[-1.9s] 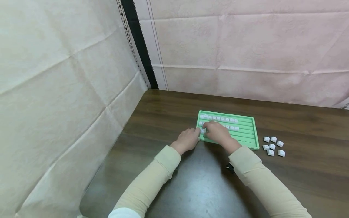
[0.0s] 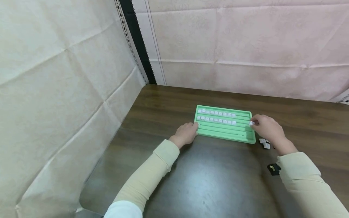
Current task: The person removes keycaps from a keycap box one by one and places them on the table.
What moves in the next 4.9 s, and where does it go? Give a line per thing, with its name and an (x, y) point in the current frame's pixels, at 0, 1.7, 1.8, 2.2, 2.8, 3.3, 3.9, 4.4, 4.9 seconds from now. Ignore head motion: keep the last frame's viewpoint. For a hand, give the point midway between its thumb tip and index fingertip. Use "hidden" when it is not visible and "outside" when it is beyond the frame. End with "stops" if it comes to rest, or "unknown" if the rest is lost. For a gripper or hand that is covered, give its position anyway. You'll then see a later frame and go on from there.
white keycap: (252, 123) (280, 141) stops
white keycap: (198, 125) (198, 125) (198, 125) (198, 125) (198, 125) (198, 125) (198, 125) (198, 125) (218, 122)
right hand: (249, 124) (281, 138) (280, 135) (264, 127) (233, 123) (214, 124) (197, 124) (196, 124) (216, 122)

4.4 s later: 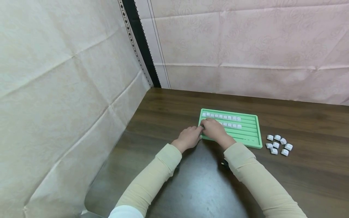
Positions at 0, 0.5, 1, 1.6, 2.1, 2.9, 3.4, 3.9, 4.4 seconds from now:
white keycap: (202, 128) (222, 125) (258, 130) (291, 137) (290, 140) stops
right hand: (200, 127) (221, 125) (257, 130) (291, 139) (290, 141) (271, 127) (246, 124) (236, 125) (237, 126)

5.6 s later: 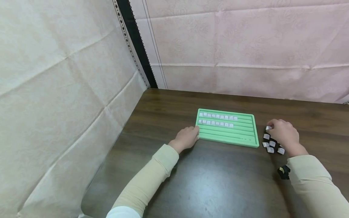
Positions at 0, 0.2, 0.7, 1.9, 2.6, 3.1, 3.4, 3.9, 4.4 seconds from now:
white keycap: (231, 126) (231, 126) (231, 126) (231, 126) (232, 125) (235, 124) (247, 123) (273, 124) (279, 129)
right hand: (267, 128) (267, 128) (265, 127) (233, 122) (229, 124) (234, 124) (245, 123) (271, 124) (278, 130)

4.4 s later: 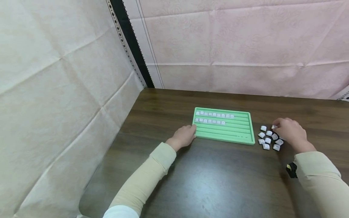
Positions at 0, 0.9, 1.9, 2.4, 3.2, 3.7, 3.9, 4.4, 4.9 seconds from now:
white keycap: (223, 123) (223, 123) (223, 123) (222, 123) (241, 120) (274, 124) (281, 126) (279, 130) (279, 131)
right hand: (273, 127) (268, 123) (227, 121) (221, 123) (240, 120) (273, 124) (280, 126) (279, 130) (278, 126)

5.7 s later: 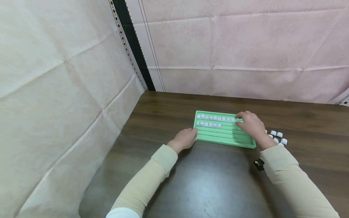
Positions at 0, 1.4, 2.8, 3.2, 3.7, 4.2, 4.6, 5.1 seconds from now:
white keycap: (219, 125) (225, 124) (288, 132) (289, 136) stops
right hand: (234, 120) (223, 123) (287, 131) (289, 137) (287, 133) (266, 125) (248, 123) (232, 122)

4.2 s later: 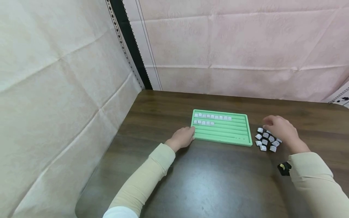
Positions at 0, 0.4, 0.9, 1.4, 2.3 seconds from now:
right hand: (262, 123) (245, 121) (229, 121) (215, 123) (209, 124)

